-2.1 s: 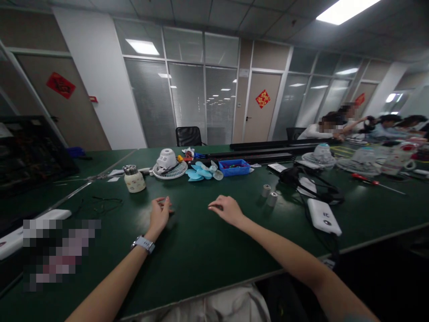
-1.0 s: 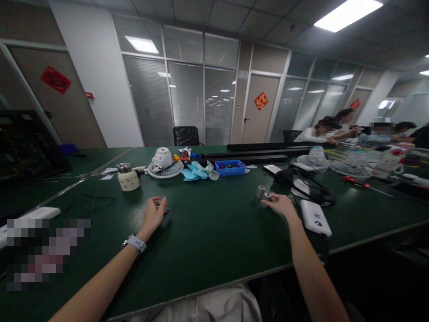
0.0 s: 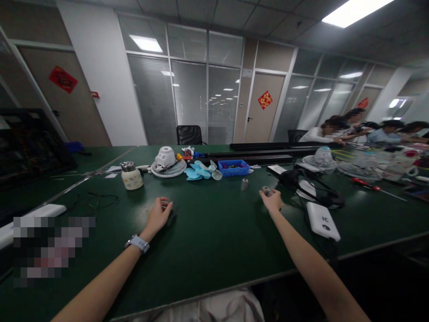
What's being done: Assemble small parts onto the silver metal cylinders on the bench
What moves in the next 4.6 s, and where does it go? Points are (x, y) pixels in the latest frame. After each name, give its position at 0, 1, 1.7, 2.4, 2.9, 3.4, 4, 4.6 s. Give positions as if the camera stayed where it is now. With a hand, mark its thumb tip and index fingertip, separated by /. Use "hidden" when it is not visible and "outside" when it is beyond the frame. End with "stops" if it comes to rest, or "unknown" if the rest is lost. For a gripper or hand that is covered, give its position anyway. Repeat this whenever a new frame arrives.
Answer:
silver metal cylinder: (267, 191) (190, 208) (194, 205) (205, 203) (222, 193) (257, 193) stops
left hand: (173, 203)/(168, 201) (187, 202)/(189, 201) (176, 199)/(171, 198) (172, 199)/(173, 202) (172, 200)/(174, 205) (167, 199)/(168, 200) (163, 206)/(166, 212) (164, 205)/(165, 214)
right hand: (261, 190)/(271, 189) (182, 213)/(185, 205) (189, 210)/(193, 204) (204, 197)/(201, 200) (219, 195)/(220, 190) (254, 193)/(259, 187) (172, 210)/(176, 208) (263, 182)/(262, 182)

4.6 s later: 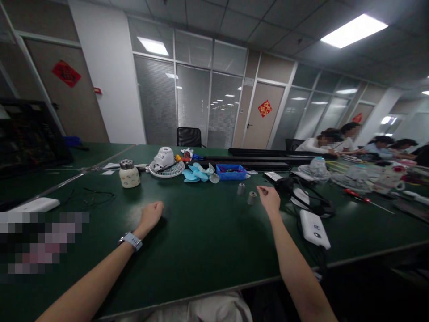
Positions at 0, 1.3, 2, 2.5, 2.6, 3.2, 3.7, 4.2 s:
silver metal cylinder: (241, 189) hidden (245, 187) (193, 208) (194, 209) (191, 208) (205, 204) (215, 195)
left hand: (161, 205)/(161, 213) (164, 201)/(163, 206) (167, 206)/(166, 212) (189, 209)/(192, 202) (188, 208)/(191, 202) (176, 207)/(171, 200) (172, 204)/(172, 200) (166, 203)/(168, 212)
right hand: (259, 187)/(258, 187) (232, 189)/(234, 178) (239, 190)/(240, 181) (186, 214)/(190, 193) (186, 215)/(191, 193) (184, 217)/(189, 205) (203, 199)/(202, 201) (209, 199)/(213, 192)

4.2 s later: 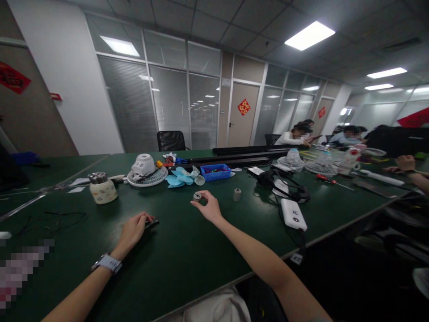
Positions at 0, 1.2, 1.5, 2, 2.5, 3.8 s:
silver metal cylinder: (198, 198) (229, 188) stops
silver metal cylinder: (237, 194) (237, 194) (237, 194) hidden hidden (179, 219)
thin dark metal rod: (152, 224) (147, 228) hidden hidden hidden (165, 218)
left hand: (147, 214)/(151, 223) (146, 220)/(150, 225) (146, 220)/(149, 225) (146, 221)/(150, 225) (146, 221)/(150, 225) (175, 215)/(178, 210)
right hand: (193, 202)/(196, 195) (174, 205)/(175, 201) (155, 223)/(158, 219) (226, 175)/(227, 175) (231, 182)/(231, 182) (170, 227)/(171, 218)

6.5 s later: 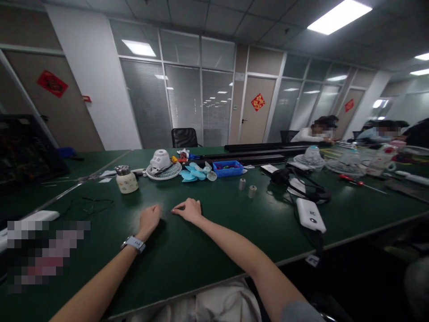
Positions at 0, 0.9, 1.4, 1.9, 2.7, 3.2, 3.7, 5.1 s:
silver metal cylinder: (242, 185) (242, 185) (221, 192) (198, 201) (203, 203) (204, 204) (204, 201) (245, 188)
left hand: (159, 209)/(161, 218) (160, 202)/(167, 213) (160, 203)/(163, 214) (168, 203)/(173, 202) (175, 208)/(173, 200) (178, 211)/(175, 200) (177, 210)/(175, 201) (156, 206)/(164, 207)
right hand: (172, 211)/(176, 210) (256, 187)/(255, 187) (240, 184)/(239, 179) (196, 205)/(194, 188) (199, 208)/(199, 200) (203, 197)/(200, 199) (197, 205)/(202, 199) (171, 213)/(175, 211)

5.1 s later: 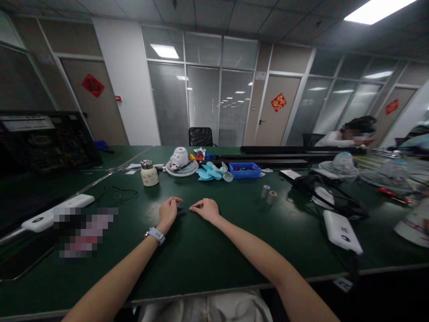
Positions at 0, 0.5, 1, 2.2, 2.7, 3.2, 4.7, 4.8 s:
silver metal cylinder: (271, 197) (271, 197) (271, 196) (205, 208) (206, 209) (214, 206) (243, 195) (259, 196)
left hand: (174, 201)/(181, 202) (176, 201)/(183, 203) (177, 201)/(183, 203) (203, 204)/(204, 200) (204, 200)/(201, 197) (191, 210)/(188, 203) (188, 201)/(189, 201) (188, 201)/(188, 201)
right hand: (188, 209)/(191, 207) (270, 184)/(271, 184) (265, 189)/(270, 185) (199, 213)/(204, 205) (197, 213)/(204, 206) (208, 213)/(210, 203) (236, 192)/(242, 191) (252, 192)/(256, 191)

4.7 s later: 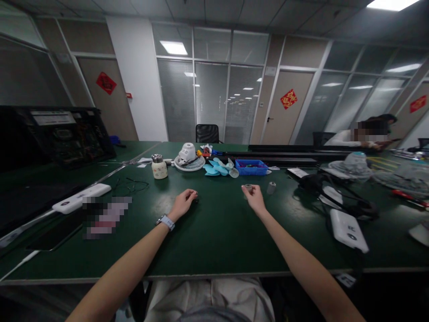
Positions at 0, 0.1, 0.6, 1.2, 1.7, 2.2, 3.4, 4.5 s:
silver metal cylinder: (271, 188) (271, 188) (271, 188) (271, 188) (271, 188) (271, 188) hidden (218, 197)
silver metal cylinder: (249, 190) (265, 191) (286, 195) stops
left hand: (196, 193)/(197, 193) (196, 193)/(196, 193) (188, 195)/(192, 199) (184, 198)/(186, 201) (185, 198)/(187, 201) (185, 199)/(188, 202) (188, 200)/(192, 203) (201, 191)/(201, 184)
right hand: (243, 187)/(248, 186) (258, 187)/(262, 187) (281, 191)/(292, 190) (192, 201)/(195, 200) (287, 182)/(284, 179) (287, 190)/(285, 188) (264, 184)/(265, 178) (212, 201)/(216, 196)

